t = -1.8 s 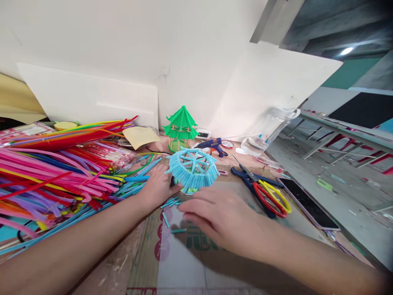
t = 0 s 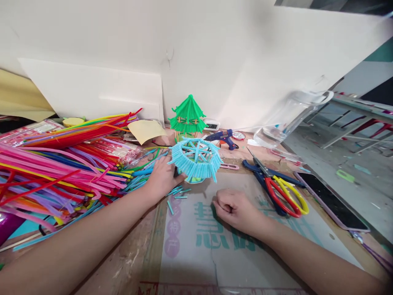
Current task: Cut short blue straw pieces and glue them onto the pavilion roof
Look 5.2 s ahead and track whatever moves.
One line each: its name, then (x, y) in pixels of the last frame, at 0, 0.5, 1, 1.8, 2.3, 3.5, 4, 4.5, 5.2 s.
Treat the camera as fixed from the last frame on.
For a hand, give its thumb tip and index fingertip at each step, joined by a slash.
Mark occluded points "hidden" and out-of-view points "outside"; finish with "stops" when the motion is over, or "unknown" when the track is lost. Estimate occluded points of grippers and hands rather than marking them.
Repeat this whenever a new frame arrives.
blue-roofed straw pavilion: (196, 160) (197, 160) (197, 160) (197, 163) (197, 166) (197, 164) (199, 163) (202, 166) (202, 167)
right hand: (214, 203)/(230, 211) (207, 211)/(212, 213) (206, 220)/(203, 218) (189, 218)/(187, 218) (211, 195)/(220, 198) (227, 169)/(218, 157) (228, 163)/(222, 149) (240, 157)/(226, 151) (239, 161)/(223, 155)

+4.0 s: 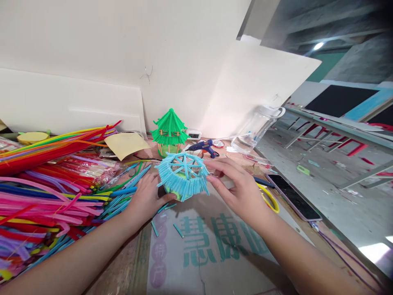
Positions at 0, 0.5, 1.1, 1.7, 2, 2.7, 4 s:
blue-roofed straw pavilion: (183, 175) (186, 179) (186, 179) (189, 186) (190, 187) (193, 190) (185, 179)
left hand: (174, 194)/(171, 176) (174, 194)/(172, 191) (172, 193)/(172, 191) (165, 189)/(171, 188) unknown
right hand: (209, 177)/(203, 164) (219, 171)/(206, 166) (218, 175)/(204, 170) (218, 170)/(211, 167) (218, 166)/(213, 165) (214, 166)/(207, 169) (228, 160)/(224, 150)

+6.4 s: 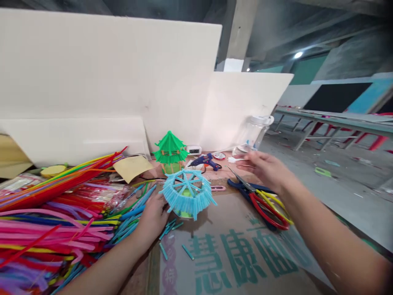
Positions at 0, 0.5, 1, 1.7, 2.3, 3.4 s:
right hand: (247, 153)/(245, 159) (293, 126)/(288, 146) unknown

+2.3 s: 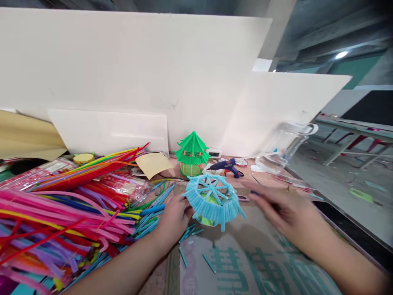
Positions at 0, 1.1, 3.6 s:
blue-roofed straw pavilion: (213, 200) (213, 199) (204, 194)
dark blue hot glue gun: (226, 166) (225, 165) (273, 214)
left hand: (193, 208)/(200, 205) (192, 208)/(198, 206) (185, 207)/(188, 205)
right hand: (254, 197)/(240, 186) (227, 173)/(230, 172) (255, 225)/(252, 215)

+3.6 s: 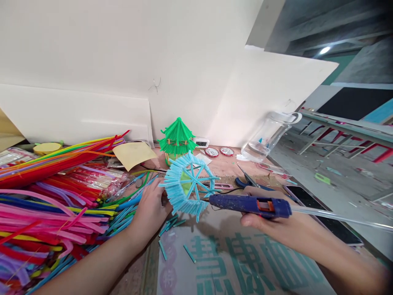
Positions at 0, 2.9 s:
blue-roofed straw pavilion: (189, 184) (185, 176)
dark blue hot glue gun: (255, 205) (215, 154)
left hand: (169, 199)/(172, 197) (174, 195)/(173, 184)
right hand: (237, 216)/(234, 204) (211, 162)/(215, 160)

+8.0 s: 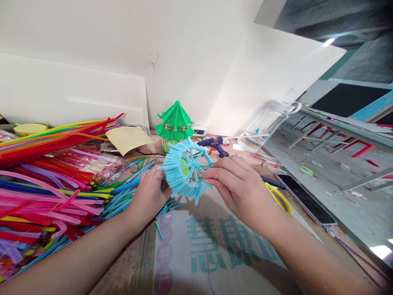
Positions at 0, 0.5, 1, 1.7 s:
right hand: (210, 180)/(205, 180) (206, 182)/(203, 183) (215, 169)/(210, 160) (214, 154)/(208, 152)

